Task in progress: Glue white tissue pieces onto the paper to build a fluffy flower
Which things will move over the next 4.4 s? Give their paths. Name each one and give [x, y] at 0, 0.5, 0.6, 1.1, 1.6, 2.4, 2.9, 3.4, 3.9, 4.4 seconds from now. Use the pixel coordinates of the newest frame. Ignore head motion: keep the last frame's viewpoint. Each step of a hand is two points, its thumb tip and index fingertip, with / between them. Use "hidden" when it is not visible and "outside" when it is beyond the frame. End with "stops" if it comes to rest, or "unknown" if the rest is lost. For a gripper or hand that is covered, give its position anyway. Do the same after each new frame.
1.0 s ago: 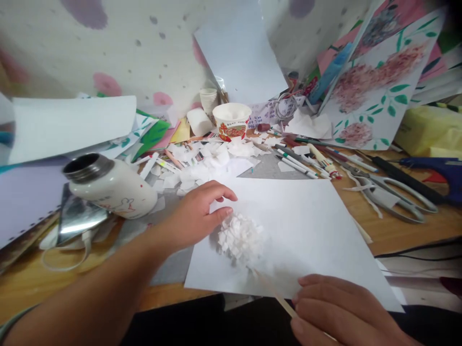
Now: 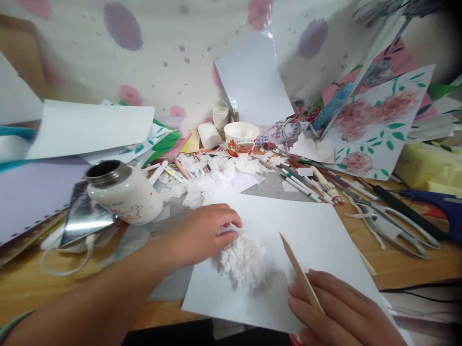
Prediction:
pointed wooden stick: [302, 276] [292, 284] [291, 286] [282, 292] [272, 288] [265, 302] [266, 303] [263, 301] [263, 290] [262, 278]
left hand: [235, 234]/[240, 233] [244, 291]/[260, 249] [245, 301]/[264, 256] [247, 301]/[265, 257] [245, 303]/[262, 234] [247, 306]/[260, 234] [247, 302]/[261, 235] [247, 303]/[261, 237] [245, 302]/[260, 237] [245, 309]/[263, 239]
right hand: [307, 327]/[292, 307] [294, 330]/[284, 315] [294, 327]/[284, 313] [278, 333]/[266, 310] outside/[254, 304] [263, 335]/[249, 296] [261, 338]/[248, 293] [264, 325]/[248, 296] [266, 320]/[253, 304] [265, 309]/[257, 303]

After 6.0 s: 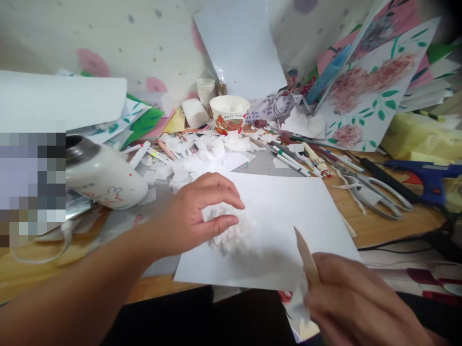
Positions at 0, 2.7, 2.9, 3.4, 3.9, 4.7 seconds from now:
pointed wooden stick: hidden [287, 262] [296, 272] [330, 229] [315, 186] [290, 186]
white paper sheet with tissue flower: [267, 231] [267, 231] [267, 231] [274, 197] [256, 205] [247, 202]
left hand: [238, 220]/[245, 212] [162, 281]/[164, 288] [197, 244]/[212, 235] [192, 181]/[184, 168] [250, 244]/[265, 196] [249, 224]/[262, 214]

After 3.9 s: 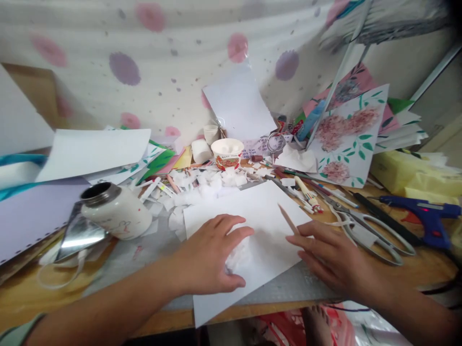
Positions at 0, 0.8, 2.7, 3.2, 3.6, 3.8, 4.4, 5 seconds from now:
pointed wooden stick: [293, 227] [277, 224] [275, 232] stops
white paper sheet with tissue flower: [249, 240] [240, 237] [250, 240] stops
blue hot glue gun: [427, 213] [427, 213] [353, 239] [293, 297] [288, 300] [290, 298] [293, 301] [263, 303]
left hand: [237, 284]/[252, 233] [236, 261]/[249, 252] [238, 245]/[247, 243] [236, 242]/[247, 242] [235, 242]/[246, 243] [236, 241]/[246, 242] [231, 272]/[249, 245] [232, 257]/[247, 249]
right hand: [301, 250]/[286, 239] [288, 231]/[272, 220] [348, 263]/[345, 250] [287, 287]/[287, 293] [284, 284]/[297, 300] [283, 287]/[289, 292] [295, 289]/[300, 301] [268, 280]/[284, 301]

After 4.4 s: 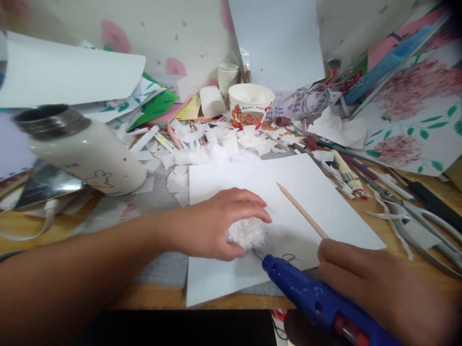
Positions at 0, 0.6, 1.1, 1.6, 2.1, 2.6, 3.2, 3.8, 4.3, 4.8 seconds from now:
blue hot glue gun: [328, 306] [297, 311] [306, 308] [313, 301] [313, 299] [313, 313] [295, 323] [407, 281] outside outside
left hand: [242, 252]/[269, 225] [246, 236]/[267, 228] [248, 235]/[266, 228] [247, 235]/[265, 229] [247, 237]/[265, 229] [249, 241]/[265, 229] [252, 226]/[265, 226] [249, 215]/[263, 212] unknown
right hand: [325, 286]/[329, 299] [301, 276]/[314, 302] [314, 280]/[327, 305] [329, 269]/[331, 296] [328, 272]/[333, 295] [317, 289]/[328, 307] [309, 290]/[310, 310] [386, 292]/[364, 253] outside outside

